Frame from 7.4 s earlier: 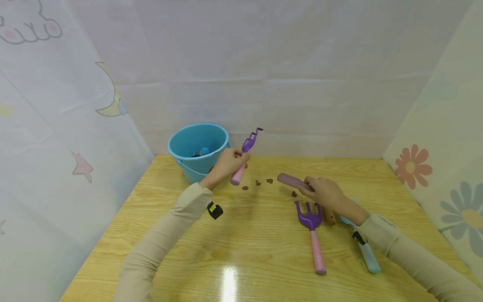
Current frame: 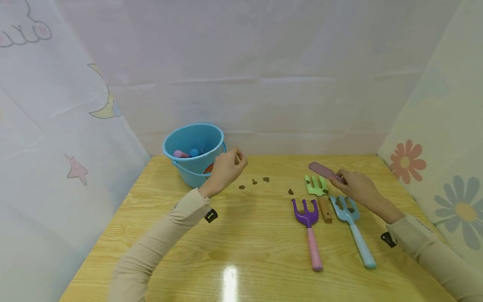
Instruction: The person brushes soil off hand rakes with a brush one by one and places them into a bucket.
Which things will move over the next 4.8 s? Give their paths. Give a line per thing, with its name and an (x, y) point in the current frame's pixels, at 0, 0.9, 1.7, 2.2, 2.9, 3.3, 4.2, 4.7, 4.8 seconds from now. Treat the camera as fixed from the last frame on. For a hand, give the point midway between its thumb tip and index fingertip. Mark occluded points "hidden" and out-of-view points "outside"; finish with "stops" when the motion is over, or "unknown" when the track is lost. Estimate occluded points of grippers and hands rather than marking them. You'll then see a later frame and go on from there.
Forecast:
purple hand rake with pink handle: (311, 234) (311, 234) (311, 234) (311, 234) (311, 235) (310, 235) (299, 229) (292, 225) (291, 223)

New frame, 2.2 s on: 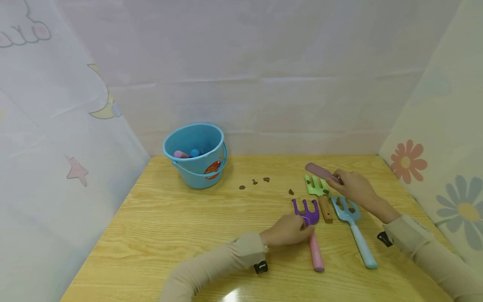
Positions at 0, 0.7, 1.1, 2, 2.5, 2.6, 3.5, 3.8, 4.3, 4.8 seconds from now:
purple hand rake with pink handle: (312, 235) (311, 235) (310, 235) (299, 229) (293, 225) (291, 223) (280, 209) (275, 206) (270, 204) (269, 202)
mauve cleaning brush: (324, 174) (319, 176) (321, 177) (319, 176) (320, 177) (319, 177) (318, 177) (314, 176) (303, 179) (295, 184)
left hand: (312, 236) (314, 237) (313, 238) (306, 233) (303, 228) (302, 226) (290, 214) (288, 209) (282, 205) (279, 204)
right hand: (338, 183) (333, 185) (335, 186) (332, 186) (332, 185) (332, 185) (331, 185) (327, 185) (317, 188) (308, 192)

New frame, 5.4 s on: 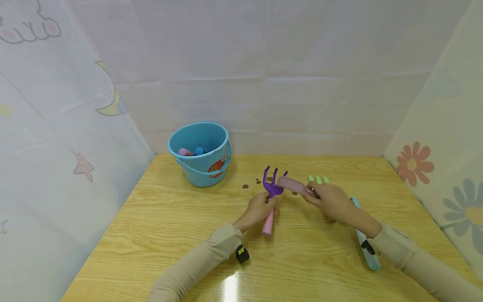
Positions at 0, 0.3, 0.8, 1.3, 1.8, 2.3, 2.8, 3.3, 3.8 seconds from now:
purple hand rake with pink handle: (271, 201) (271, 201) (270, 201) (269, 201) (267, 197) (265, 189) (259, 179) (251, 167) (242, 153)
left hand: (282, 202) (282, 202) (282, 202) (281, 202) (277, 196) (274, 188) (269, 178) (259, 167) (252, 152)

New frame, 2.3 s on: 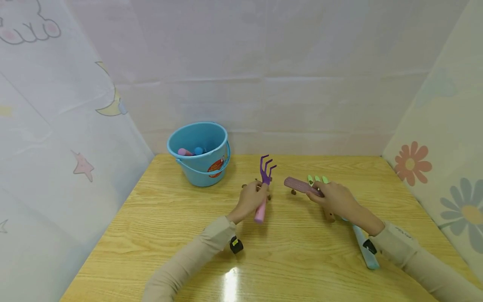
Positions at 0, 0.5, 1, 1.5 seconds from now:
purple hand rake with pink handle: (264, 189) (258, 178) (249, 166) (241, 153)
left hand: (272, 187) (268, 178) (258, 166) (251, 151)

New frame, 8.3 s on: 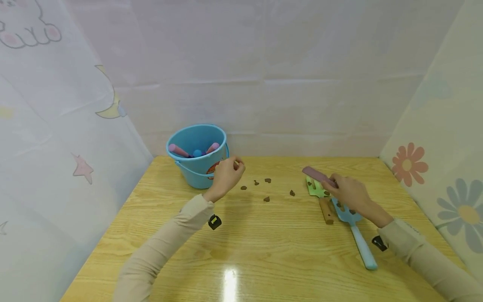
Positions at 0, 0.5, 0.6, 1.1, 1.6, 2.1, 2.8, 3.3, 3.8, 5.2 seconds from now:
left hand: (248, 164) (262, 174) (265, 176) (278, 183) (292, 193) (307, 204) (321, 209) (326, 211) (329, 213) (331, 212)

